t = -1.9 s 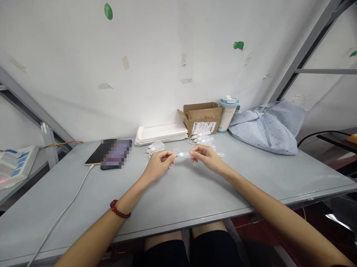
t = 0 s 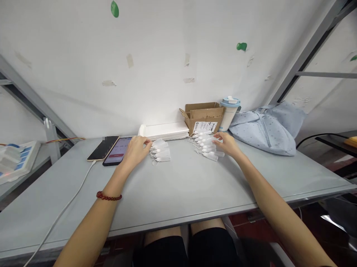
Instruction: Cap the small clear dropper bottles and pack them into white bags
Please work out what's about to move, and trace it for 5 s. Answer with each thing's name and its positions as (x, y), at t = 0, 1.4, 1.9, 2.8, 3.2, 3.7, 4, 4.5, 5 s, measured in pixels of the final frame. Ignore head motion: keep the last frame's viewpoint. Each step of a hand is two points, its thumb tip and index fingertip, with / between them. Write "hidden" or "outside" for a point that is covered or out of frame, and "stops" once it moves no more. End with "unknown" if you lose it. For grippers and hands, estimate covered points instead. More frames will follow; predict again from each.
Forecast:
small clear dropper bottle with white cap: (208, 139) (188, 148) (188, 150) (188, 150) (188, 151) (187, 154) stops
left hand: (151, 142)/(152, 145) (177, 155)/(178, 154) (179, 155)/(179, 161) (180, 154)/(178, 161) (180, 154)/(178, 162) (179, 157)/(179, 163) (179, 159)/(181, 165) (180, 158)/(181, 158) (180, 159)/(181, 164)
right hand: (213, 141)/(213, 138) (195, 145)/(194, 149) (195, 146)/(194, 150) (195, 146)/(195, 151) (195, 147)/(195, 152) (193, 150)/(193, 156) (191, 152)/(192, 159) (193, 150)/(192, 155) (192, 152)/(190, 156)

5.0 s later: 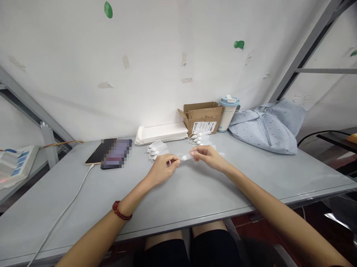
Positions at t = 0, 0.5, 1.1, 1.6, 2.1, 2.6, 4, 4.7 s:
small clear dropper bottle with white cap: (186, 157) (178, 148) (159, 143) (158, 143) (158, 143) (158, 143) hidden hidden
small clear dropper bottle with white cap: hidden hidden hidden hidden hidden (203, 137) (185, 147) (184, 151)
left hand: (179, 161)/(181, 166) (169, 151)/(171, 153) (149, 145)/(151, 145) (143, 142)/(147, 141) (144, 142)/(148, 142) (147, 143)/(151, 143) (173, 154)/(175, 153) (174, 153)/(176, 156)
right hand: (191, 153)/(189, 157) (192, 151)/(189, 147) (205, 139)/(205, 138) (206, 138)/(204, 131) (207, 137)/(203, 132) (208, 138)/(204, 134) (191, 147)/(189, 146) (190, 149)/(188, 149)

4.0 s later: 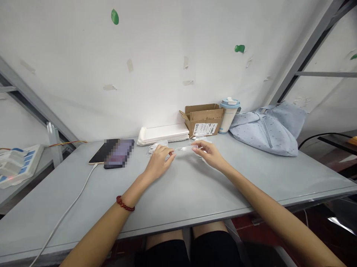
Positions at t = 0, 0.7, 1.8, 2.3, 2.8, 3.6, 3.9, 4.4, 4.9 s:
small clear dropper bottle with white cap: (187, 148) (185, 151) (185, 155) (185, 156) (186, 151) (186, 156) (186, 156) (186, 152) (184, 152)
left hand: (175, 155)/(177, 153) (176, 154)/(177, 156) (176, 157)/(177, 159) (176, 158)/(178, 161) (177, 155)/(178, 157) (179, 157)/(178, 164) (179, 157)/(179, 164) (175, 150)/(177, 156) (176, 152)/(174, 159)
right hand: (193, 148)/(191, 147) (192, 150)/(190, 150) (191, 153)/(189, 154) (190, 155)/(189, 153) (192, 153)/(191, 149) (191, 156)/(190, 153) (190, 158)/(189, 154) (190, 155)/(190, 151) (190, 155)/(190, 151)

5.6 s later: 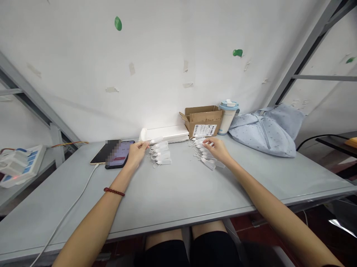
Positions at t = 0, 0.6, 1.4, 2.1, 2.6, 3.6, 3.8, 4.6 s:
small clear dropper bottle with white cap: hidden (206, 144) (204, 144) (195, 148) (191, 151) (188, 153) (188, 153) (188, 157)
left hand: (149, 142)/(150, 146) (151, 144)/(152, 144) (169, 150)/(171, 150) (175, 155)/(177, 153) (177, 157)/(179, 160) (181, 155)/(179, 160) (181, 155)/(179, 161) (183, 158)/(180, 165)
right hand: (204, 144)/(203, 145) (205, 145)/(202, 141) (205, 146)/(203, 143) (198, 146)/(197, 144) (194, 150)/(193, 147) (192, 152)/(191, 150) (192, 152)/(191, 150) (190, 155)/(190, 154)

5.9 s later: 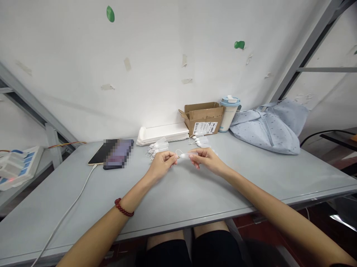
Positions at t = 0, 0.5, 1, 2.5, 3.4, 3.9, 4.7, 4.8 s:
small clear dropper bottle with white cap: (185, 156) (186, 157) (186, 157) (186, 159) (167, 141) (161, 145) stops
left hand: (180, 155)/(177, 162) (181, 157)/(178, 164) (182, 157)/(178, 165) (181, 161)/(179, 166) (161, 146)/(157, 150) (157, 151)/(153, 155) (152, 146)/(150, 152) (153, 146)/(151, 152)
right hand: (190, 156)/(186, 158) (189, 157)/(187, 160) (189, 157)/(187, 159) (190, 159)/(187, 161) (192, 154)/(190, 148) (202, 148)/(200, 150) (205, 166)/(214, 165) (206, 165)/(214, 164)

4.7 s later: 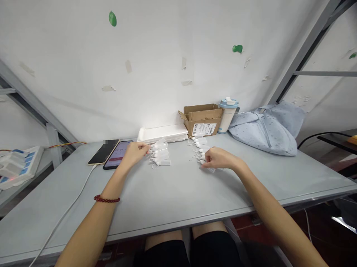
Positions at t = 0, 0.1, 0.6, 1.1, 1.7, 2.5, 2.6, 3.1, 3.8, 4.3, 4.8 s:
small clear dropper bottle with white cap: (208, 167) (208, 167) (201, 163) (192, 170) (190, 169) (190, 170) (190, 170) (187, 168) (186, 160) (186, 162) (187, 157)
left hand: (152, 147)/(150, 152) (153, 146)/(151, 152) (165, 148)/(163, 155) (180, 158)/(181, 157) (182, 162)/(181, 166) (183, 164)/(182, 169) (183, 165)/(182, 169) (184, 167)/(183, 171) (182, 162)/(180, 167) (183, 164)/(180, 170) (182, 160)/(181, 165)
right hand: (204, 167)/(212, 166) (205, 166)/(212, 165) (198, 165)/(206, 166) (190, 171)/(195, 173) (189, 170)/(192, 175) (189, 170)/(197, 175) (189, 170)/(196, 175) (188, 169)/(194, 175) (188, 158)/(187, 162) (187, 160)/(186, 164) (190, 155)/(188, 159)

